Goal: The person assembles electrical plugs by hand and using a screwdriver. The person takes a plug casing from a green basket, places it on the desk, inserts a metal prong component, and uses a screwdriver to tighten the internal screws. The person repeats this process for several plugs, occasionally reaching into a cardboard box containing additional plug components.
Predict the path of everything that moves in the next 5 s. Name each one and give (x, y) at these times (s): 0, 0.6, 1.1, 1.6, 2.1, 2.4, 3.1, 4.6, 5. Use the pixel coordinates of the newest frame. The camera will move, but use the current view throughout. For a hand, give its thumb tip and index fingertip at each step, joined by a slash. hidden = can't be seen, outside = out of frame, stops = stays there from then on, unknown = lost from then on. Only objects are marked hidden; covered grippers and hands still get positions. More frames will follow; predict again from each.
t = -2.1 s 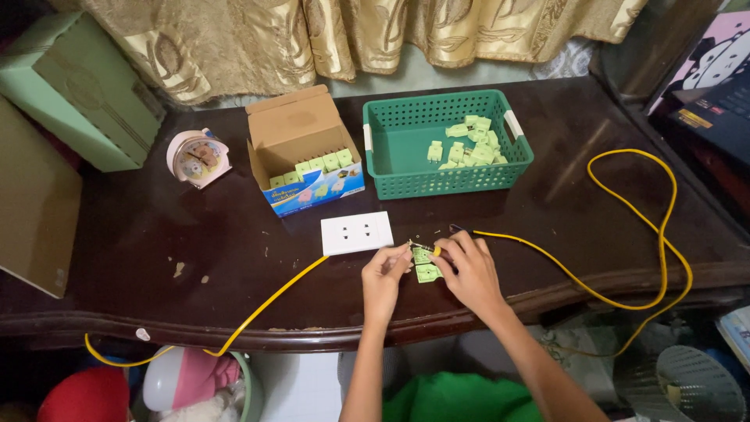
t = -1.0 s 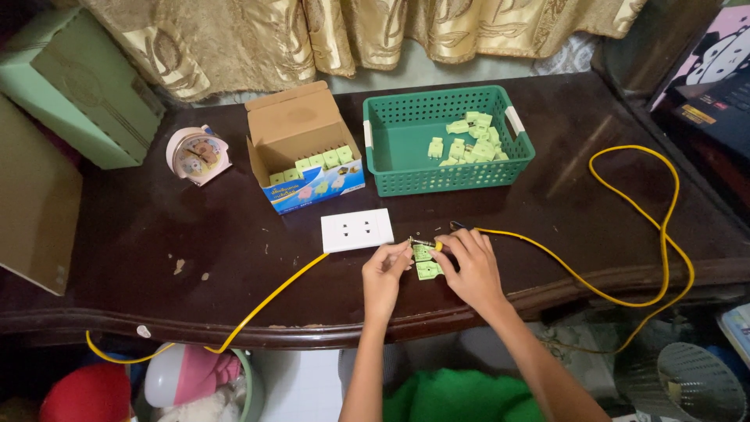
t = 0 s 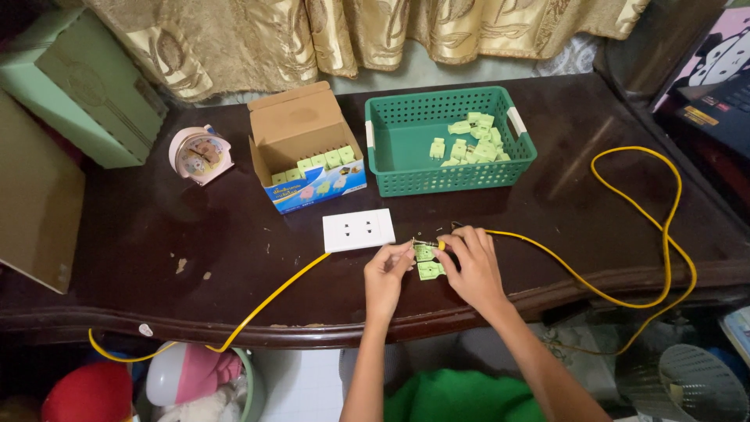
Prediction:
small screwdriver with red and yellow handle: (441, 245) (441, 246) (442, 245) (441, 247) (442, 245) (443, 244) (444, 244) (494, 216) (494, 216)
right hand: (436, 251)/(441, 243) (433, 254)/(441, 247) (435, 251)/(439, 241) (432, 255)/(442, 244) (436, 250)/(442, 242) (436, 252)/(440, 240) (440, 249)/(442, 241) (493, 233)/(499, 231) (466, 246)/(463, 243)

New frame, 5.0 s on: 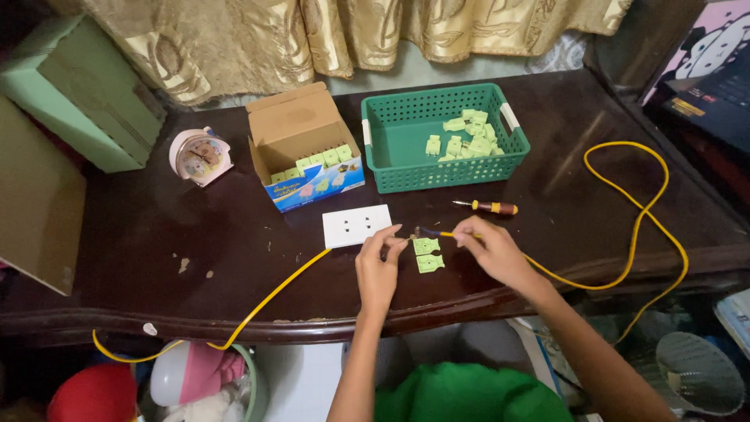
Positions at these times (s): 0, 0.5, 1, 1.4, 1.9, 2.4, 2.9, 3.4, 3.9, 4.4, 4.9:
small metal plug prong: (409, 238) (403, 242) (393, 250) (397, 253) (401, 259) (401, 259) (406, 255) hidden hidden hidden (404, 254)
left hand: (405, 243)/(400, 228) (398, 245)/(395, 232) (384, 255)/(380, 259) (390, 251)/(386, 258) (400, 250)/(400, 242) (400, 244)/(405, 243) (399, 244)/(409, 245) (403, 245)/(406, 251) (404, 252)/(405, 259) (407, 260)/(411, 257) (420, 275)/(423, 270)
right hand: (458, 237)/(454, 235) (449, 236)/(447, 233) (451, 239)/(449, 237) (450, 243)/(447, 241) (447, 249)/(443, 249) (453, 252)/(451, 251) stops

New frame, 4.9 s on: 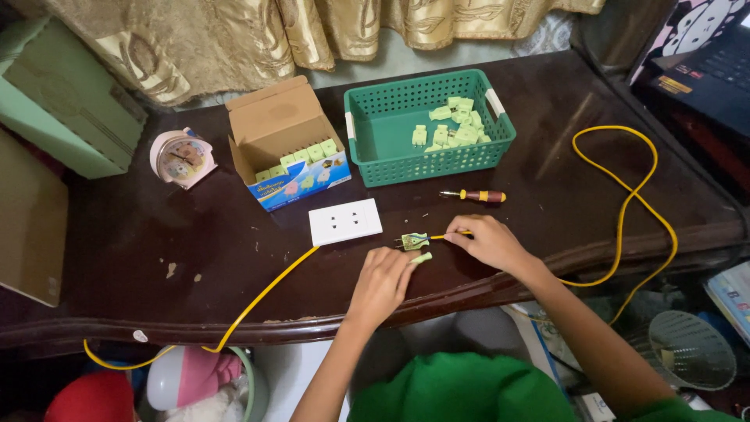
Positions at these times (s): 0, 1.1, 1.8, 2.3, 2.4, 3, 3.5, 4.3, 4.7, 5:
light green plug casing half: (415, 240) (415, 240) (427, 229) (433, 220) (432, 222) (413, 224) (405, 208) (393, 218) (394, 218) (388, 217)
light green plug casing half: (421, 258) (416, 239) (427, 227) (433, 218) (431, 220) (412, 222) (401, 209) (392, 220) stops
small metal plug prong: (398, 246) hidden (408, 224) (418, 213) (415, 215) (397, 214) (396, 194) (389, 203) (390, 203) (384, 201)
left hand: (416, 267)/(418, 261) (412, 251)/(416, 244) (409, 237)/(400, 216) (408, 234)/(403, 238) (413, 236)/(405, 241) (412, 229)/(404, 222) (406, 221)/(404, 207) (395, 228)/(391, 219) stops
right hand: (448, 238)/(447, 238) (448, 238)/(447, 238) (428, 237)/(430, 231) (435, 228)/(439, 224) (433, 228)/(436, 223) (422, 226)/(415, 223) (409, 241)/(407, 206) (424, 220)/(425, 217) (405, 221)/(409, 221) (405, 225)/(400, 223)

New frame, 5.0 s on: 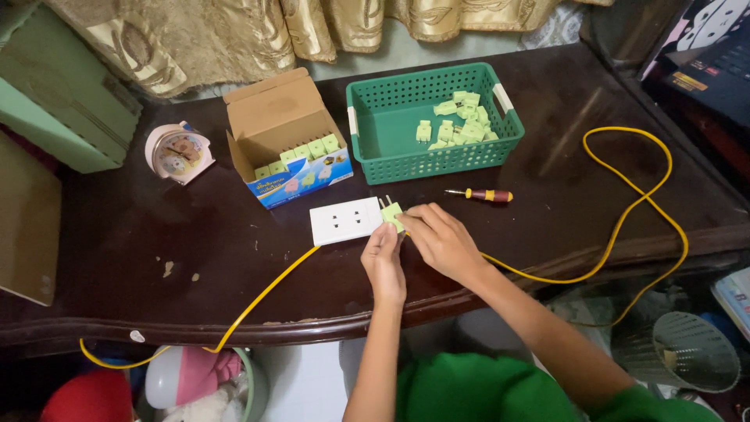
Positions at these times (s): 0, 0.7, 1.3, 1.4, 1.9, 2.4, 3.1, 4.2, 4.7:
small screwdriver with red and yellow handle: (479, 195) (434, 223) (427, 222) stops
right hand: (410, 224)/(404, 221) (425, 232)/(427, 210) (425, 216)/(432, 226) (419, 218)/(424, 216) (416, 218)/(428, 217) (418, 234)/(428, 217) (422, 239)/(430, 219) (419, 218)/(438, 220) (419, 230)/(431, 219)

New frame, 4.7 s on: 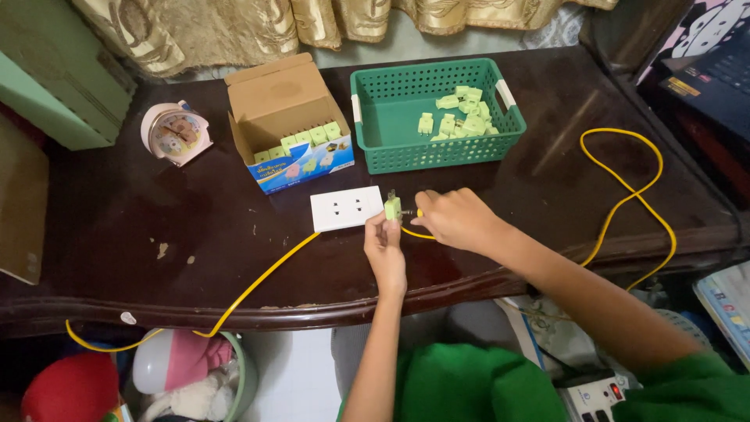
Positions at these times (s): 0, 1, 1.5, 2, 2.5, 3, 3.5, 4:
small screwdriver with red and yellow handle: (423, 213) (421, 219) (424, 218) (424, 227) (448, 218) (480, 207) stops
light green plug casing half: (394, 209) (395, 212) (397, 213) (396, 213) (395, 214) (389, 211) (384, 205) (371, 201)
light green plug casing half: (391, 209) (393, 212) (395, 213) (394, 212) (392, 215) (388, 213) (383, 203) (369, 200)
small metal plug prong: (393, 193) (394, 195) (397, 196) (398, 196) (390, 198) (377, 204) (364, 211) hidden
left hand: (393, 219)/(391, 209) (392, 224)/(392, 213) (395, 223)/(393, 213) (393, 223)/(392, 213) (395, 225)/(390, 211) (389, 219)/(366, 190) (384, 218)/(351, 184) (384, 235)/(321, 201)
right hand: (416, 222)/(427, 213) (417, 222)/(428, 224) (424, 224)/(433, 223) (414, 224)/(419, 234) (441, 212)/(441, 221) (424, 206)/(436, 208) (391, 201)/(384, 196) (365, 211)/(373, 203)

